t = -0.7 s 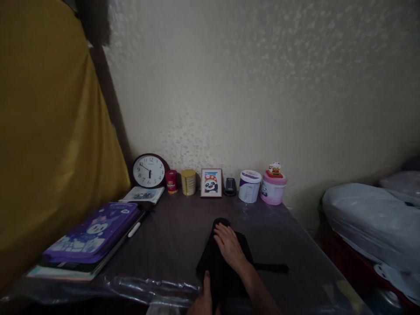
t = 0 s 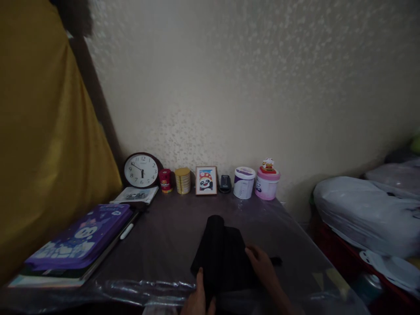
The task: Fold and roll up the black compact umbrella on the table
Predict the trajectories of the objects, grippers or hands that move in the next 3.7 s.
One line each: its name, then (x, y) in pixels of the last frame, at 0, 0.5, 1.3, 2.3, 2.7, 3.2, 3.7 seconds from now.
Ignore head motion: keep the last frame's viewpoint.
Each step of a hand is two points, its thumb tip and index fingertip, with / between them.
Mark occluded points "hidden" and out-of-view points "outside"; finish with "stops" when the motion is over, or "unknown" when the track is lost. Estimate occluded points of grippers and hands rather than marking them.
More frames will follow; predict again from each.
right hand: (247, 249)/(244, 249) (237, 248)/(234, 244) (204, 245)/(206, 233) (216, 228)/(212, 222) (205, 247)/(199, 246) (208, 254)/(201, 251) (204, 258)/(201, 258)

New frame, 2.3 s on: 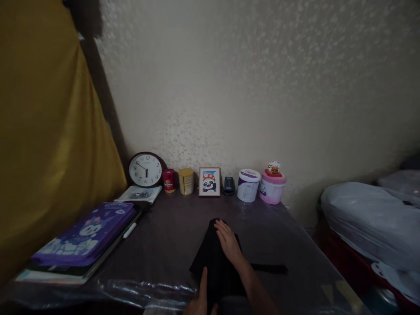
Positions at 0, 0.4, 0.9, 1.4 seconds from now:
right hand: (219, 232)/(215, 225) (208, 251)/(201, 249) (211, 259)/(204, 255) (207, 262)/(203, 262)

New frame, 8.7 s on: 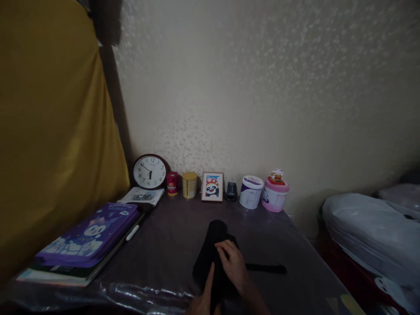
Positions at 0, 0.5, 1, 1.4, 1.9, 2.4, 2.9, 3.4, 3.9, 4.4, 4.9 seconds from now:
right hand: (219, 247)/(213, 246) (222, 217)/(219, 208) (214, 229)/(216, 221) (201, 258)/(196, 252) (232, 244)/(229, 238) (238, 250)/(235, 244) (234, 250)/(232, 243) (217, 243)/(218, 234) (216, 241)/(214, 236) (214, 247)/(212, 238) (215, 246)/(212, 242)

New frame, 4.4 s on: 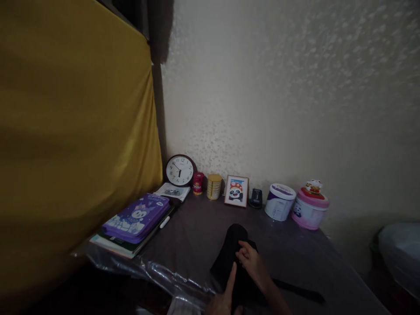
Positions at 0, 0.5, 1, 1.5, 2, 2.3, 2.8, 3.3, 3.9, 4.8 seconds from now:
black compact umbrella: (235, 265) (235, 264) (235, 267) (235, 268) (233, 265) (232, 267) (231, 265) (233, 266) (230, 262) (222, 259)
left hand: (235, 312)/(230, 265) (233, 307)/(227, 268) (232, 306)/(226, 269) (235, 306)/(227, 270) (231, 297)/(222, 269) (233, 298)/(223, 269) (232, 300)/(223, 269) (231, 303)/(224, 271) (222, 273)/(225, 262) (224, 297)/(227, 263)
right hand: (239, 252)/(236, 243) (240, 252)/(237, 247) (239, 232)/(237, 226) (238, 268)/(235, 253) (256, 267)/(256, 256) (257, 265)/(258, 259) (238, 252)/(240, 241) (235, 272)/(233, 254) (225, 292)/(219, 270) (231, 232)/(227, 226)

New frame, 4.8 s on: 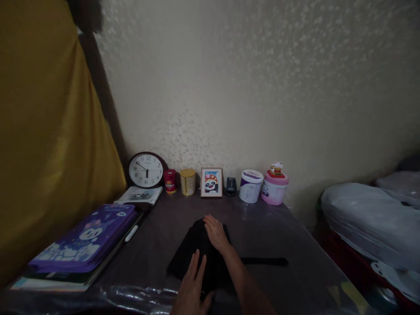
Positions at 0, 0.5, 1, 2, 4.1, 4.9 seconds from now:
black compact umbrella: (200, 255) (202, 257) (202, 258) (201, 256) (224, 261) (247, 258)
left hand: (203, 292)/(205, 257) (203, 291)/(203, 257) (202, 292)/(203, 259) (202, 291)/(200, 258) outside/(223, 294) outside/(265, 300)
right hand: (207, 225)/(204, 219) (229, 245)/(227, 242) (211, 256)/(210, 243) (209, 259)/(204, 247) (219, 247)/(232, 232) (244, 253)/(254, 235)

